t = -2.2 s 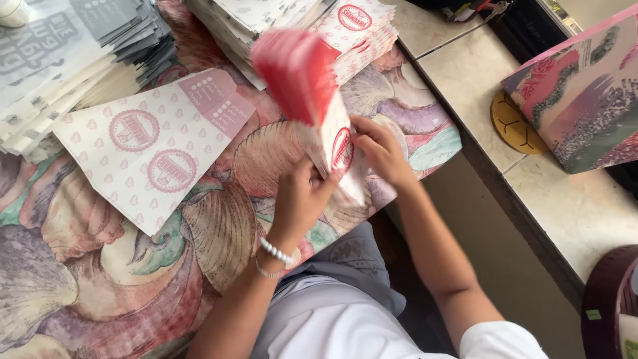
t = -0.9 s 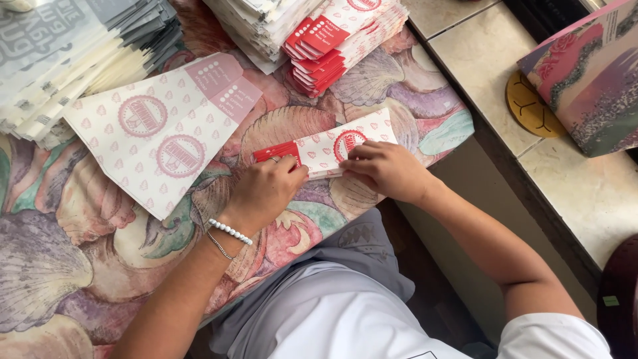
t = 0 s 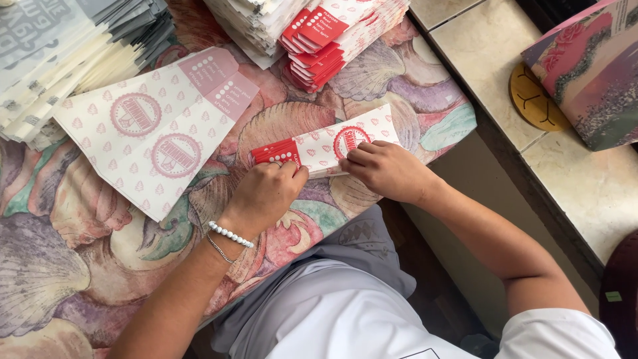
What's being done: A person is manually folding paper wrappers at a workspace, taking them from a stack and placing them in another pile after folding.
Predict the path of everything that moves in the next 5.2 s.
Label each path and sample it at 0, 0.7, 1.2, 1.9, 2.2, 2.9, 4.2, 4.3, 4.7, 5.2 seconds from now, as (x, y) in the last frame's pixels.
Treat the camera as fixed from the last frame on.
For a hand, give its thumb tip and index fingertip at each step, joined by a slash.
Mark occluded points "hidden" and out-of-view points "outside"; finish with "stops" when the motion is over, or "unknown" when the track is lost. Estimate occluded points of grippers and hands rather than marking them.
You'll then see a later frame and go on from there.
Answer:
bundle of folded red-and-white wrappers: (324, 146) (324, 147) (326, 145) (327, 149) (330, 145) (329, 151) (370, 113) (371, 116) (376, 123) (362, 166)
left hand: (292, 176)/(300, 174) (292, 179)/(298, 172) (297, 177)/(300, 170) (301, 174)/(301, 168) (300, 177)/(301, 166) (295, 179)/(300, 137) (342, 174)/(329, 174) (339, 172)/(332, 176) (382, 159)/(346, 138) (367, 172)/(361, 168)
right hand: (346, 165)/(349, 165) (348, 170)/(349, 165) (336, 172)/(340, 169) (351, 171)/(354, 170) (354, 172)/(352, 165) (343, 178)/(335, 130) (372, 148)/(366, 137) (376, 150)/(366, 128) (372, 164)/(355, 154) (373, 170)/(360, 178)

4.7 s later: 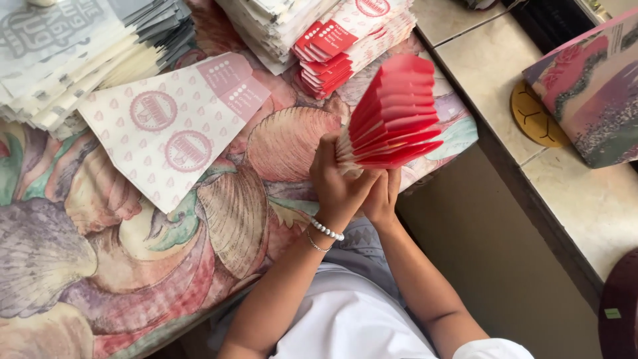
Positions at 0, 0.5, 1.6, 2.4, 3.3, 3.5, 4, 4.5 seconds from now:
bundle of folded red-and-white wrappers: (384, 125) (369, 165) (281, 129) (285, 117) (281, 111) (280, 111) (284, 79) (332, 81)
thick batch of folded red-and-white wrappers: (353, 30) (353, 30) (353, 30) (353, 30) (379, 26) (384, 26) outside (357, 78)
left hand: (388, 158)/(355, 137) (373, 168)/(368, 165) (285, 128)/(299, 97) (291, 121)/(283, 99) (286, 115)/(273, 95) (286, 115)/(274, 101) (291, 81)/(271, 52) (352, 124)/(316, 64)
right hand: (379, 165)/(363, 155) (379, 170)/(366, 177) (373, 65)/(340, 25) (361, 44)/(330, 7) (361, 51)/(346, 36) (360, 43)/(361, 37) outside (353, 112)/(379, 32)

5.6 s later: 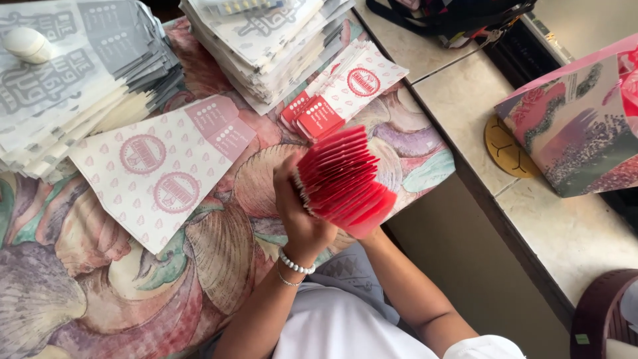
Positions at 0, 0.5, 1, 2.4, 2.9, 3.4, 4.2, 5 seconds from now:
bundle of folded red-and-white wrappers: (344, 182) (365, 192) (316, 187) (325, 196) (332, 193) (327, 196) (326, 196) (331, 195)
left hand: (344, 187)/(304, 151) (356, 196)/(313, 170) (366, 240)/(334, 204) (274, 225)/(280, 182) (279, 220)/(285, 180) (278, 221)/(281, 188) (304, 241)/(310, 207) (300, 232)/(314, 214)
right hand: (336, 182)/(321, 166) (330, 183)/(318, 161) (361, 179)/(334, 167) (370, 222)/(336, 153) (387, 223)/(373, 138) (354, 234)/(320, 165) (343, 222)/(335, 210) (343, 221)/(329, 218)

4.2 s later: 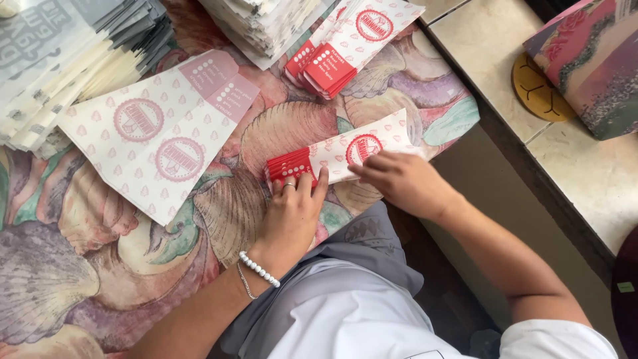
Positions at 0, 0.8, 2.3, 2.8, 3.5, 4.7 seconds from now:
bundle of folded red-and-white wrappers: (339, 155) (345, 153) (346, 148) (326, 113) (329, 13) (385, 47)
small batch of folded red-and-white wrappers: (354, 43) (354, 43) (357, 28) (415, 68) (384, 52) hidden
left hand: (317, 206)/(322, 169) (314, 196)/(327, 175) (313, 171)/(312, 142) (299, 104)/(294, 79) (349, 73)/outside (386, 104)/(336, 28)
right hand: (359, 181)/(350, 168) (360, 180)/(344, 178) (340, 56)/(329, 40) (411, 85)/(391, 38) (378, 58)/(387, 18) (380, 104)/(378, 72)

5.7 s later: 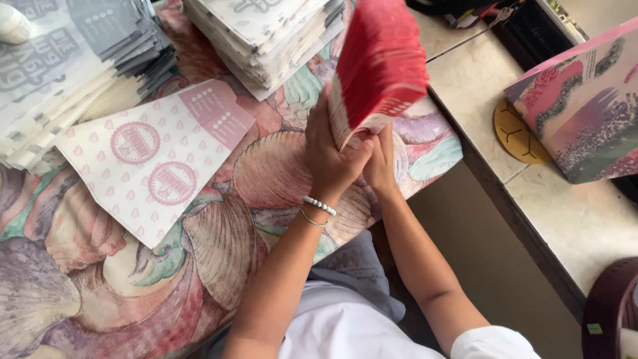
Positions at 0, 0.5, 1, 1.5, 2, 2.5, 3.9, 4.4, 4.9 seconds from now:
bundle of folded red-and-white wrappers: (377, 78) (349, 121) (339, 79) (337, 80) (337, 78) (347, 67) (330, 82) stops
stack of unfolded pink-and-white wrappers: (157, 158) (157, 158) (157, 158) (157, 158) (157, 158) (157, 158) (157, 158) (163, 144) (168, 141)
left hand: (375, 140)/(332, 83) (361, 194)/(336, 178) (319, 124)/(297, 88) (302, 114)/(299, 61) (293, 105)/(290, 101) (291, 109)/(296, 58) (191, 205)/(158, 169) (169, 203)/(126, 179) (130, 186)/(120, 187)
right hand: (361, 138)/(367, 107) (371, 106)/(346, 102) (365, 78)/(315, 46) (383, 96)/(316, 44) (372, 95)/(332, 29) (353, 95)/(333, 96) (336, 69)/(335, 37) (177, 190)/(171, 186) (186, 156)/(177, 142)

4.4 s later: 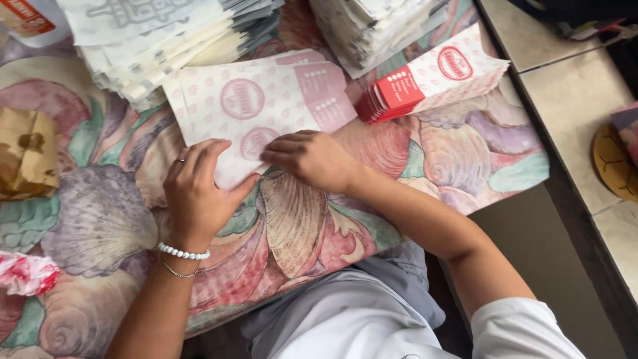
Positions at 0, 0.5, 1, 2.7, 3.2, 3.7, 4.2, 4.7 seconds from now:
stack of unfolded pink-and-white wrappers: (254, 115) (258, 113) (261, 114) (252, 83) (323, 161) (392, 237) (368, 216) (364, 192)
loose unfolded pink-and-white wrapper: hidden hidden hidden (386, 151) (264, 129) (268, 138) stops
left hand: (257, 172)/(228, 143) (230, 150)/(221, 149) (230, 146)/(200, 124) (153, 91)/(146, 94) unknown
right hand: (272, 162)/(264, 156) (282, 130)/(279, 115) (283, 142)/(280, 153) (395, 207)/(405, 206) (314, 179)/(309, 139) (422, 262)/(419, 252) (413, 298)/(423, 244) (507, 265)/(469, 168)

